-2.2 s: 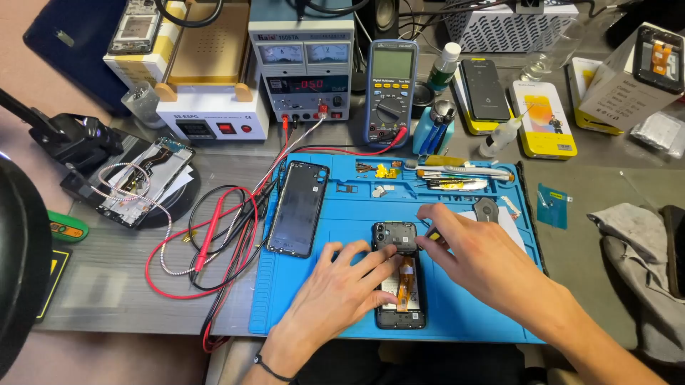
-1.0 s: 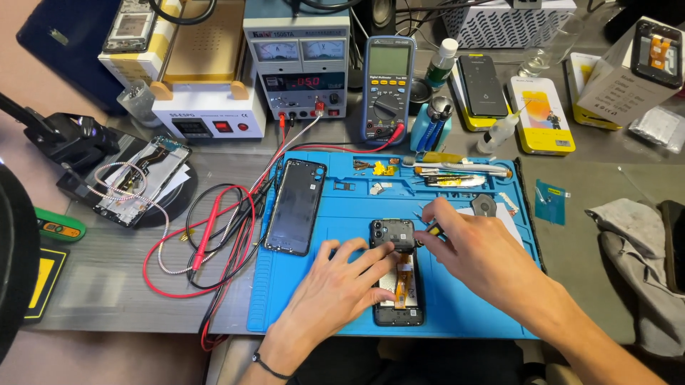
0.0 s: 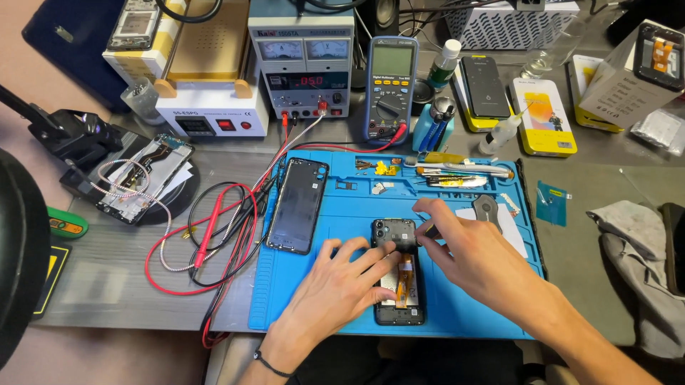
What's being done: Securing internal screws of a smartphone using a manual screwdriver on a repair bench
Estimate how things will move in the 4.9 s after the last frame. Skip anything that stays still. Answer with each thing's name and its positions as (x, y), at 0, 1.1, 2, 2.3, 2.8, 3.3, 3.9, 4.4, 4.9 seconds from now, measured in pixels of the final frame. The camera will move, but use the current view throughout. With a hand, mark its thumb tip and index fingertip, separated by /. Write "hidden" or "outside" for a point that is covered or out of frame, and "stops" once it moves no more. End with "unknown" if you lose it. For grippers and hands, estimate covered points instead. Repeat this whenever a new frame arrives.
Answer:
black and yellow precision screwdriver: (429, 230) (433, 232) (460, 304) (458, 302) (459, 304) (440, 314) (433, 307) (432, 310) (441, 304)
left hand: (393, 293)/(393, 260) (392, 295)/(395, 260) (392, 300)/(404, 271) stops
right hand: (425, 243)/(419, 213) (421, 245)/(421, 199) (444, 307)/(478, 280) (442, 307)/(472, 281) (444, 309)/(473, 280) (424, 321)/(443, 295) (432, 318)/(425, 299) (443, 322)/(430, 313) (430, 314)/(437, 295)

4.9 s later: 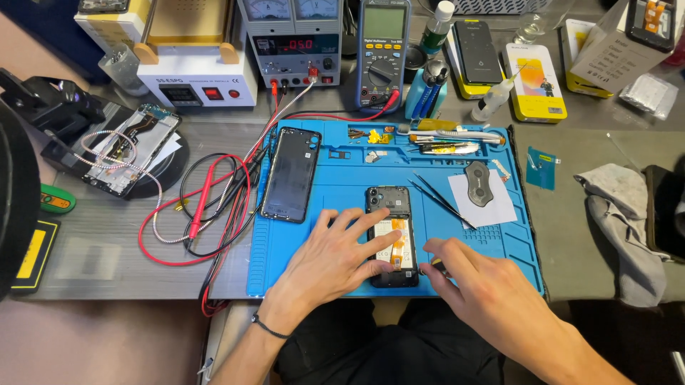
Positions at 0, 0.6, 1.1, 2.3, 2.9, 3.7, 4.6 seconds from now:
black and yellow precision screwdriver: (437, 264) (434, 266) (436, 267) (436, 265) (436, 263) (420, 257) (402, 263)
left hand: (387, 266)/(400, 234) (391, 267)/(401, 232) (390, 267)/(400, 234) (388, 265)/(401, 234) (380, 252)/(400, 234) stops
right hand: (426, 274)/(433, 255) (429, 282)/(415, 246) (432, 282)/(415, 242) (430, 281)/(429, 248) (423, 283)/(446, 237) (412, 273)/(429, 235) (404, 277)/(393, 262)

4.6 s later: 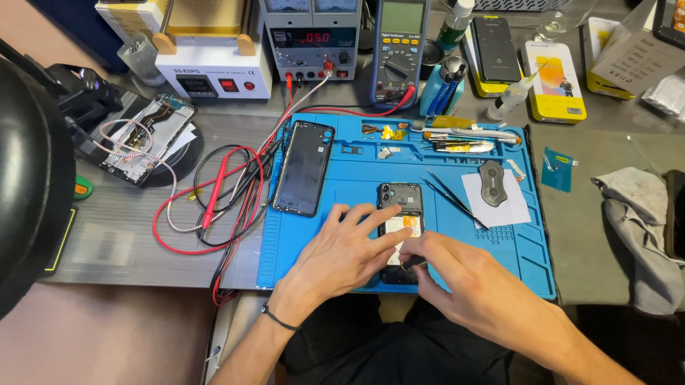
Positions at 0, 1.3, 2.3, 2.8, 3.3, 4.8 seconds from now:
black and yellow precision screwdriver: (414, 260) (404, 263) (414, 258) (410, 256) (409, 256) (427, 268)
right hand: (416, 274)/(406, 258) (414, 277)/(393, 256) (405, 269)/(418, 254) (403, 273)/(408, 254) (402, 270)/(403, 247) (408, 272)/(434, 252)

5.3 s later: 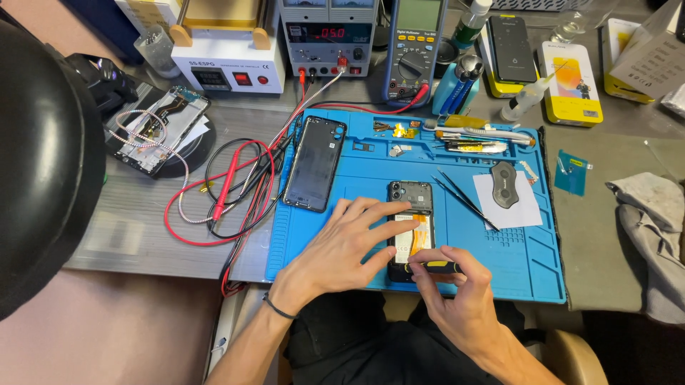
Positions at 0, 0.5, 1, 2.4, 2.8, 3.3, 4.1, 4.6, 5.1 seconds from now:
black and yellow precision screwdriver: (436, 266) (439, 266) (439, 265) (400, 261) (399, 260) (400, 261) (397, 259) (398, 257) (403, 252)
left hand: (390, 249)/(418, 227) (395, 266)/(417, 237) (393, 262)/(417, 237) (384, 261)/(410, 234) (388, 258)/(404, 228) (389, 258)/(401, 236) (387, 257)/(395, 245) (387, 258)/(399, 233) (381, 261)/(409, 240)
right hand: (415, 273)/(443, 250) (417, 273)/(449, 249) (418, 271)/(449, 247) (409, 273)/(379, 249) (405, 276)/(379, 240) (402, 279)/(376, 247) (400, 276)/(380, 248) (402, 267)/(386, 242) (388, 263)/(395, 240)

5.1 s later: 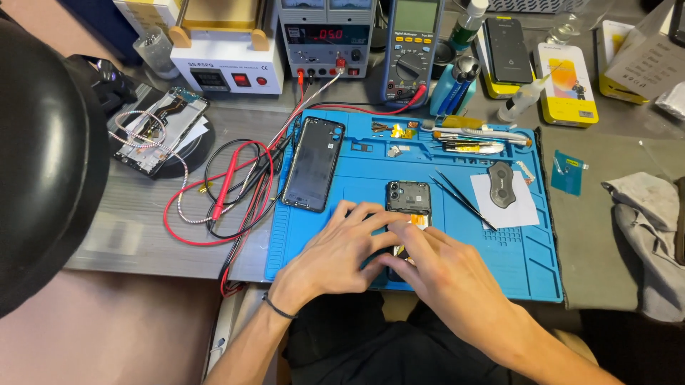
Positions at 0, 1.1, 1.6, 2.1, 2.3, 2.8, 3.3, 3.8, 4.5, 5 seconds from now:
black and yellow precision screwdriver: (401, 252) (455, 250) (465, 260) (461, 260) (458, 259) (428, 259) (422, 260) (427, 261) (427, 269) (430, 262)
left hand: (380, 261)/(407, 240) (387, 258)/(409, 246) (395, 261)/(408, 243) stops
right hand: (387, 263)/(394, 240) (430, 260)/(472, 214) (445, 269)/(483, 236) (438, 269)/(474, 235) (437, 269)/(467, 236) (429, 269)/(419, 240) (419, 275)/(416, 250) (423, 275)/(413, 240) (425, 285)/(401, 254) (426, 280)/(407, 240)

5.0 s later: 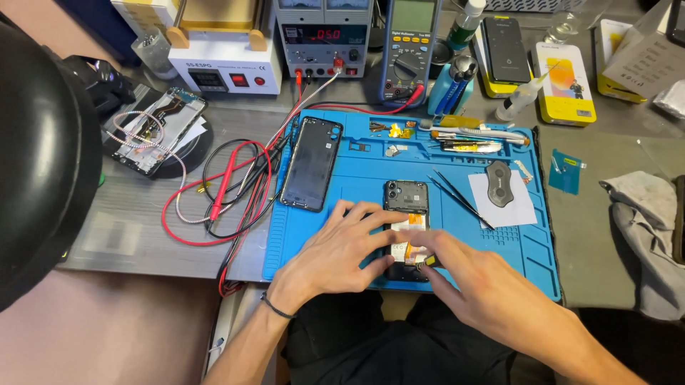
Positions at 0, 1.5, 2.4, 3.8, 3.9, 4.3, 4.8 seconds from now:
black and yellow precision screwdriver: (427, 261) (428, 262) (490, 271) (479, 273) stops
left hand: (391, 262)/(401, 241) (394, 260)/(411, 238) (393, 259)/(407, 243) (392, 259)/(406, 243) (392, 260)/(406, 244) (402, 272)/(417, 270) (416, 287)/(420, 281)
right hand: (424, 279)/(404, 239) (426, 280)/(417, 234) (465, 284)/(510, 252) (456, 286)/(496, 251) stops

